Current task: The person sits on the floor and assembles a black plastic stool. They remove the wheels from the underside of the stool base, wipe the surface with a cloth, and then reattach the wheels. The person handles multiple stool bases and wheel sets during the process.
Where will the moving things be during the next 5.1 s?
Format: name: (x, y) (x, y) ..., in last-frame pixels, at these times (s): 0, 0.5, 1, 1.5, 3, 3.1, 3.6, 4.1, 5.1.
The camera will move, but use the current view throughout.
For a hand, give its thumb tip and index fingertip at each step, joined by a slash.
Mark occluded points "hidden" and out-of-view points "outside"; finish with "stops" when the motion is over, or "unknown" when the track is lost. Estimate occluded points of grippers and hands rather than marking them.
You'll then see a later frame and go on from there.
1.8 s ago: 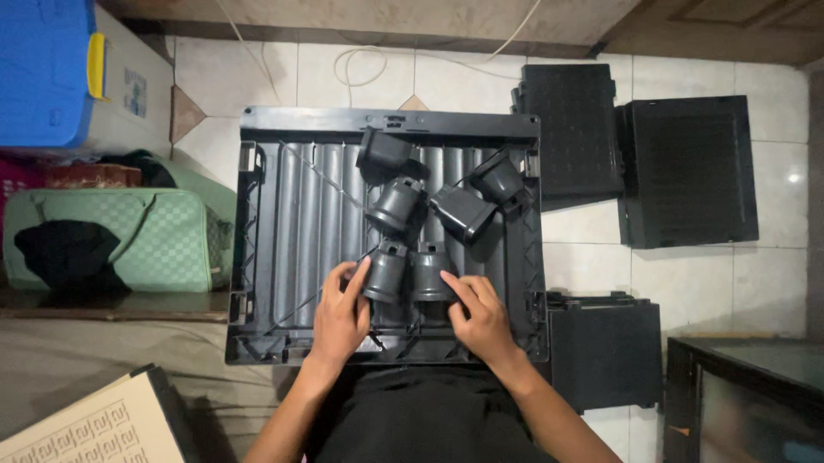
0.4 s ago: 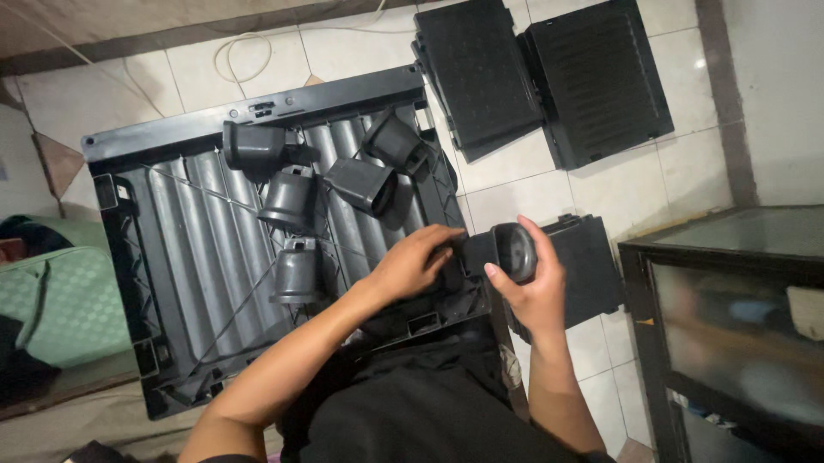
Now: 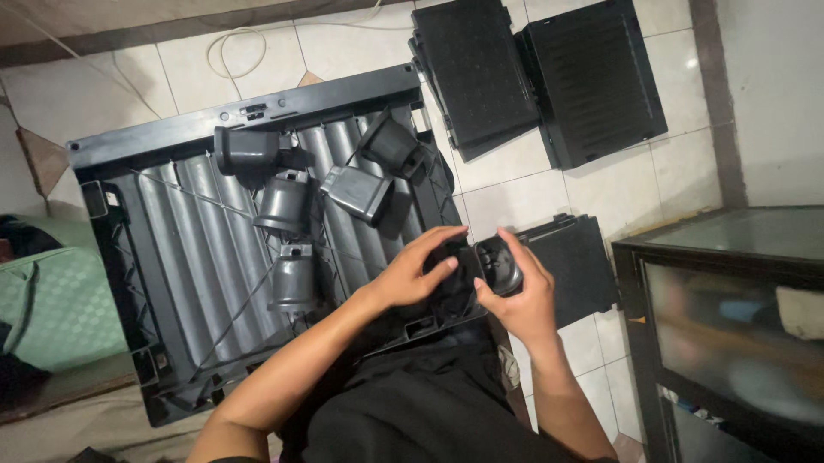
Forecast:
black ribbed plastic base panel: (277, 244) (275, 245) (272, 248) (273, 248) (288, 255) (285, 258) (290, 257) (287, 256) (282, 255)
black plastic stool foot: (492, 264) (485, 262) (482, 254) (476, 254) (486, 261) stops
black plastic stool foot: (358, 193) (358, 193) (358, 193) (358, 193) (418, 317) (435, 326) (448, 353) (437, 355) (431, 348)
left hand: (452, 262)/(465, 231) (474, 296)/(474, 227) (462, 290)/(464, 229) (446, 273)/(462, 238) (400, 333)/(400, 287) (410, 345)/(407, 300) (407, 350)/(412, 313) (406, 349)/(415, 311) (409, 374)/(419, 322)
right hand: (479, 280)/(502, 229) (474, 279)/(502, 215) (469, 250)/(471, 239) (461, 253)/(466, 247) (406, 333)/(410, 287) (425, 344)/(424, 294) (442, 367)/(434, 316) (435, 371)/(424, 333) (430, 358)/(420, 322)

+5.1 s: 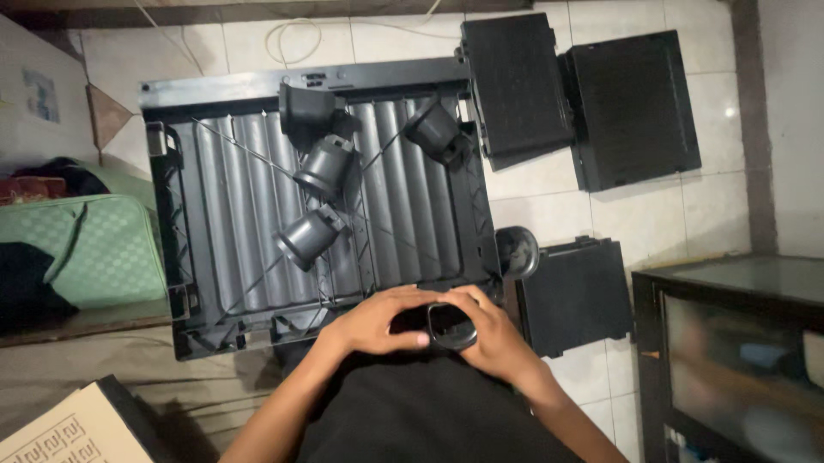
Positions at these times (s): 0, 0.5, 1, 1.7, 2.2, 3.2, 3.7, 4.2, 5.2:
black ribbed plastic base panel: (322, 212) (327, 209) (322, 203) (326, 207) (329, 189) (321, 196) (322, 196) (322, 196) (322, 202)
black plastic stool foot: (449, 324) (444, 326) (439, 328) (455, 277) stops
black plastic stool foot: (436, 131) (436, 131) (436, 131) (441, 123) (476, 77) (480, 63) (481, 61) (480, 57) (478, 67)
left hand: (425, 344)/(440, 298) (429, 340)/(427, 306) (423, 340)/(424, 303) (421, 340)/(423, 301) (446, 176)/(449, 162) (448, 125)/(451, 99) (449, 126)/(451, 94) (449, 125)/(452, 94) (441, 126)/(438, 85)
right hand: (447, 334)/(442, 297) (443, 303)/(445, 302) (435, 312)/(430, 308) (467, 159)/(467, 139) (456, 113)/(478, 60) (468, 105)/(472, 40) (468, 106)/(470, 38) (468, 104)/(469, 35) (467, 118)/(468, 51)

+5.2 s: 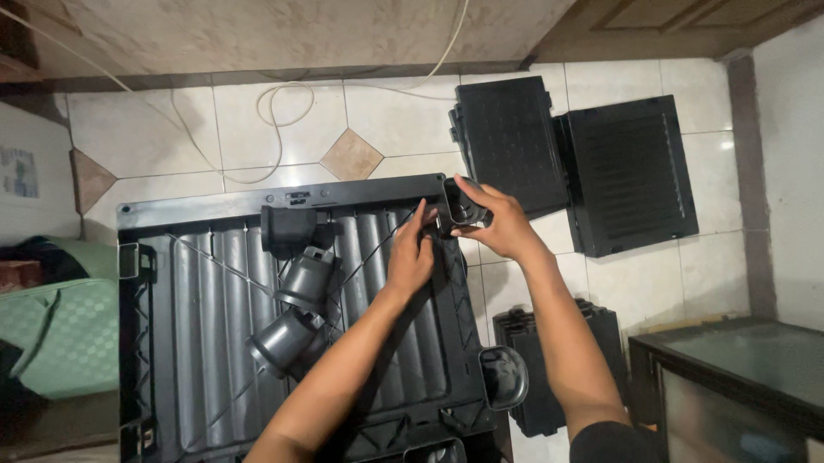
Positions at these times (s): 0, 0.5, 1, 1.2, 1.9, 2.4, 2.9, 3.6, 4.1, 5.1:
black ribbed plastic base panel: (299, 332) (302, 336) (300, 338) (300, 338) (300, 338) (324, 319) (316, 308) (296, 310) (313, 318) (330, 290)
black plastic stool foot: (463, 205) (463, 209) (432, 220) stops
black plastic stool foot: (286, 340) (286, 340) (279, 328) (303, 323) (301, 397) outside outside outside outside outside
black plastic stool foot: (306, 280) (306, 280) (306, 280) (306, 280) (306, 280) (306, 280) (306, 280) (306, 280) (306, 280) (219, 461)
left hand: (427, 237)/(425, 199) (432, 235)/(434, 205) (355, 305)/(330, 283) (299, 363)/(270, 315) (260, 459)/(232, 423) outside/(189, 452) outside/(269, 449) outside outside/(315, 461) (225, 420)/(212, 393)
right hand: (453, 239)/(454, 177) (450, 239)/(461, 179) (460, 264)/(465, 204) (477, 333)/(487, 277) outside/(269, 405) outside outside outside (294, 318)/(295, 270) outside/(168, 455)

